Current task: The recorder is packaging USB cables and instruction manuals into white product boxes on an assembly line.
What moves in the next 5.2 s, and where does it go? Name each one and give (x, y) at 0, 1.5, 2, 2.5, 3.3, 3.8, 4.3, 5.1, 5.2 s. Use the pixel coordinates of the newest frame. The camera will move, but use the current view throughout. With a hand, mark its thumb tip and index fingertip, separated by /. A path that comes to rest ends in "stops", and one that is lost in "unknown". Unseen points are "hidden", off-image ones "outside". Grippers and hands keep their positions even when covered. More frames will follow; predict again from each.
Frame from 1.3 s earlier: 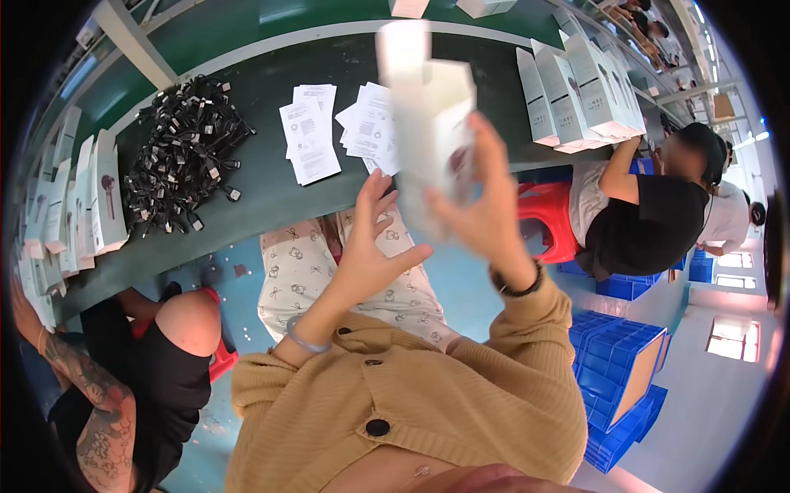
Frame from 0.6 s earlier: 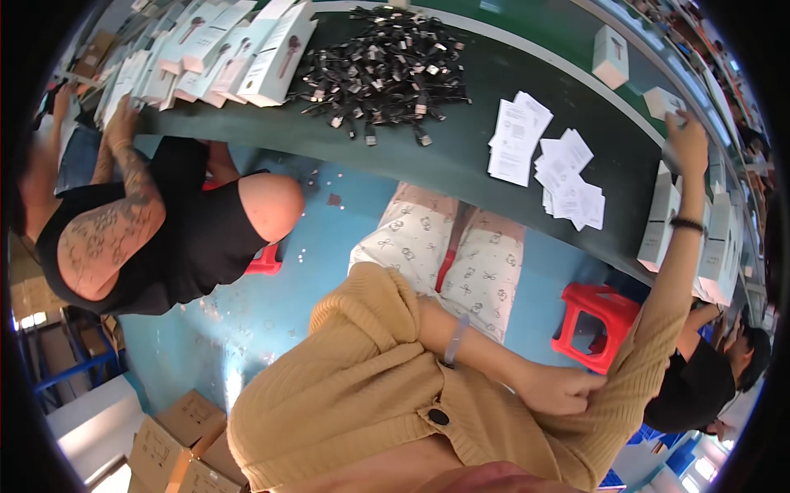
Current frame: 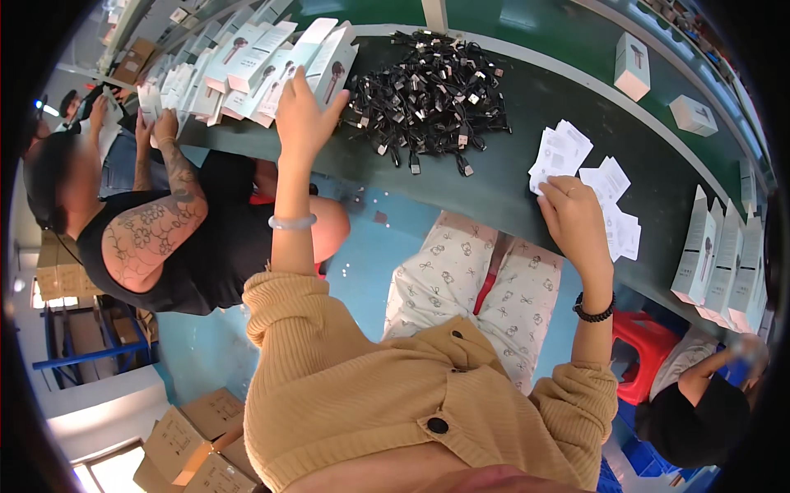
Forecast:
white product box: (327, 68) (467, 240) (487, 252) (622, 255) (685, 236) (681, 248) stops
white product box: hidden (310, 73) (310, 73) (310, 73) (310, 73) (310, 73) (324, 63) (492, 236) (496, 250)
instruction leaflet: hidden hidden hidden hidden hidden (602, 217) (597, 220) (583, 248) (555, 261)
left hand: (346, 93)/(309, 66) (453, 297)/(446, 239) (461, 298)/(457, 239) (571, 335)/(577, 254) (479, 278)/(486, 237) (303, 94)/(268, 75) (320, 94)/(293, 68) (456, 305)/(463, 222) (459, 317)/(474, 238)
right hand: (546, 203)/(547, 186) (513, 117)/(523, 119) (564, 265)/(567, 251) (567, 303)/(637, 269) (684, 232)/(700, 227) (589, 229)/(596, 209) (597, 230)/(600, 226) (631, 262)/(627, 246) (580, 269)/(572, 252)

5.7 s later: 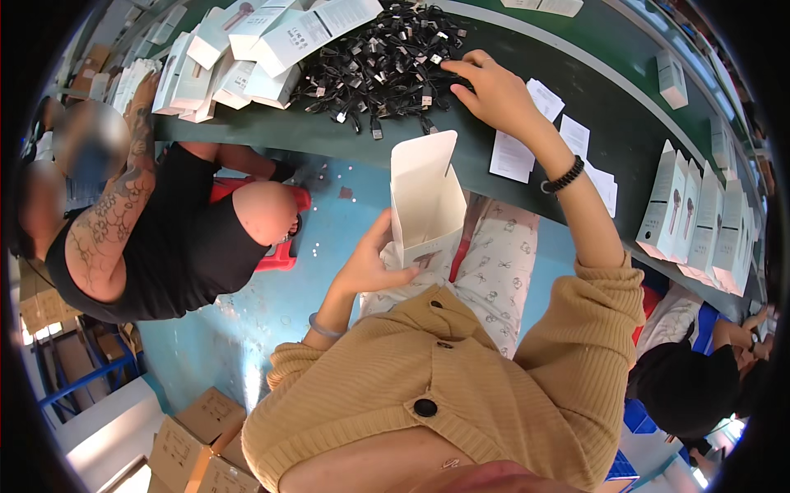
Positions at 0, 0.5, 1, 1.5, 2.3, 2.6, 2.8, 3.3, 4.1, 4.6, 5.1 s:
white product box: (426, 207) (433, 194) (473, 213) (442, 181) (695, 206) stops
white product box: (318, 31) (318, 31) (318, 31) (318, 31) (318, 31) (318, 31) (333, 17) (337, 20) (476, 184) (456, 186) (398, 185)
instruction leaflet: hidden hidden hidden hidden (570, 144) (570, 144) (570, 144) (545, 127) (548, 174) (499, 172) hidden
black USB cable: hidden (516, 76) (507, 211) hidden hidden hidden hidden hidden hidden hidden hidden
left hand: (415, 271)/(412, 208) (422, 256)/(412, 191) (447, 270)/(448, 198) (459, 282)/(470, 229) (460, 203)/(458, 144) (316, 131)/(292, 95) (294, 65)/(260, 33) (306, 76)/(275, 52) (437, 257)/(425, 194) (420, 258)/(411, 202) (391, 251)/(369, 202)
right hand: (461, 84)/(454, 67) (534, 74)/(530, 63) (542, 219)/(532, 194) (559, 274)/(580, 223) (694, 218)/(711, 209) (641, 197)/(661, 172) (528, 200)/(536, 160) (584, 148)/(584, 138) (613, 171)/(615, 162) (529, 157)/(525, 146) (432, 124)/(447, 121)

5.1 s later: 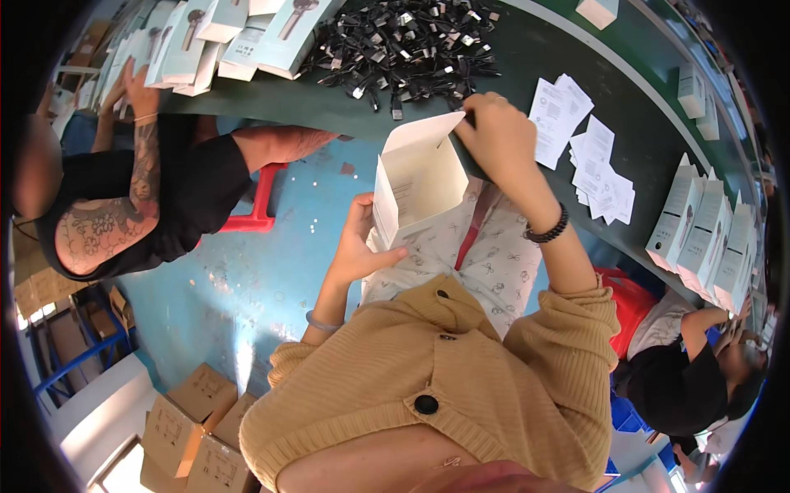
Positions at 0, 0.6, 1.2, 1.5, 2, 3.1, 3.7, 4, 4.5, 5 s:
white product box: (674, 216) (674, 216) (674, 216) (674, 216) (674, 216) (674, 216) (674, 216) (690, 212) (699, 228) (706, 233)
white product box: (705, 232) (705, 232) (705, 232) (705, 232) (705, 232) (705, 232) (705, 232) (708, 234) (714, 248) (719, 254)
white product box: (420, 185) (466, 214) (658, 218) (669, 196) (672, 212) (672, 212) (672, 212) (668, 190) (680, 205) (688, 213)
white product box: (296, 27) (296, 27) (296, 27) (296, 27) (293, 17) (454, 138) (519, 207) (465, 173) (480, 170) (486, 167)
row of white product boxes: hidden hidden hidden (738, 263) (738, 263) (738, 263) (738, 263) (737, 264) (739, 277) (742, 284)
instruction leaflet: hidden hidden hidden (590, 145) (593, 146) (651, 180) hidden hidden hidden hidden
black USB cable: (462, 99) (514, 233) hidden hidden hidden hidden hidden hidden hidden hidden
left hand: (406, 250)/(382, 194) (438, 257)/(424, 194) (570, 298)/(577, 216) (487, 240)/(488, 178) (274, 47)/(231, 18) (446, 230)/(433, 174) (483, 273)/(478, 204) (461, 255)/(447, 191) (477, 255)/(463, 193) (481, 255)/(468, 196)
right hand: (458, 115)/(473, 112) (570, 238)/(556, 221) (605, 252)/(650, 240) (660, 204)/(680, 195) (584, 185)/(591, 163) (695, 231)/(701, 217) (596, 263)/(622, 227) (638, 210)/(670, 196) (656, 227)/(682, 214) (667, 236)/(692, 224)

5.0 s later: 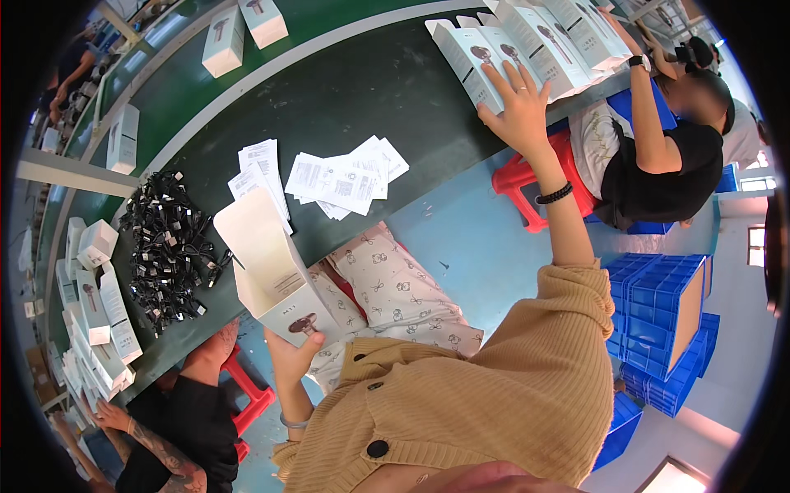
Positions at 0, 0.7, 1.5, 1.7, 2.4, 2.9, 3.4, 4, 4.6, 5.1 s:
white product box: (507, 52) (531, 38) hidden hidden hidden hidden hidden hidden hidden hidden
white product box: (547, 46) (565, 35) hidden hidden hidden hidden hidden hidden hidden hidden
white product box: (472, 64) (506, 52) (513, 54) (513, 54) (513, 54) (513, 54) (513, 54) hidden hidden hidden
white product box: (274, 271) (266, 285) (299, 338) (295, 321) (240, 337) (311, 312) (352, 208) (470, 55) (466, 68) (466, 68)
white product box: (96, 244) (96, 244) (96, 244) (96, 244) (96, 244) (96, 244) (96, 244) (96, 244) (89, 253) (68, 241)
row of white product boxes: (590, 32) (597, 22) (573, 26) (573, 26) (573, 26) (573, 26) (573, 26) hidden hidden hidden
instruction leaflet: hidden hidden (252, 214) (252, 214) (252, 214) (252, 214) (252, 214) (252, 214) (252, 214) (263, 228)
stack of instruction leaflets: (346, 176) (346, 176) (339, 189) (325, 188) (303, 176) stops
black USB cable: (220, 267) (220, 267) (220, 267) (220, 267) (219, 263) (268, 335) hidden hidden hidden hidden
left hand: (321, 334)/(287, 300) (318, 339)/(289, 306) (330, 355)/(276, 322) (332, 359)/(285, 321) (300, 359)/(260, 337) (344, 337)/(292, 302) (422, 288)/(358, 225) (149, 333)/(123, 331) (101, 272)/(75, 250) (83, 249)/(57, 227)
right hand: (485, 104)/(485, 66) (519, 83)/(521, 50) (387, 215)/(357, 201) (374, 209)/(346, 193) (230, 244)/(226, 238) (310, 358)/(264, 352) (385, 288)/(378, 221) (469, 60)/(472, 36) (315, 262)/(285, 241) (301, 249)/(291, 246)

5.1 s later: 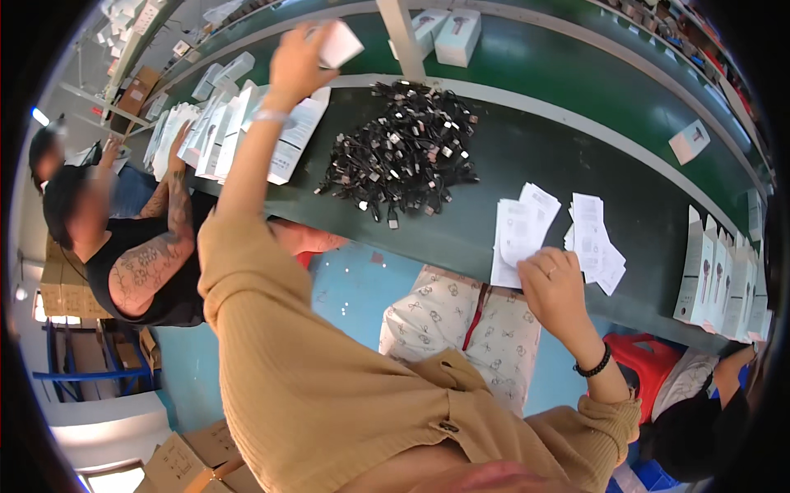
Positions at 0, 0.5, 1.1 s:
white product box: (334, 44) (449, 245) (454, 272)
instruction leaflet: (517, 234) (493, 314) (531, 308)
left hand: (328, 65)/(328, 24) (426, 305)/(383, 270) (442, 349)/(434, 275)
right hand: (525, 275)/(525, 267) (548, 288)/(531, 294) (586, 313)/(583, 301)

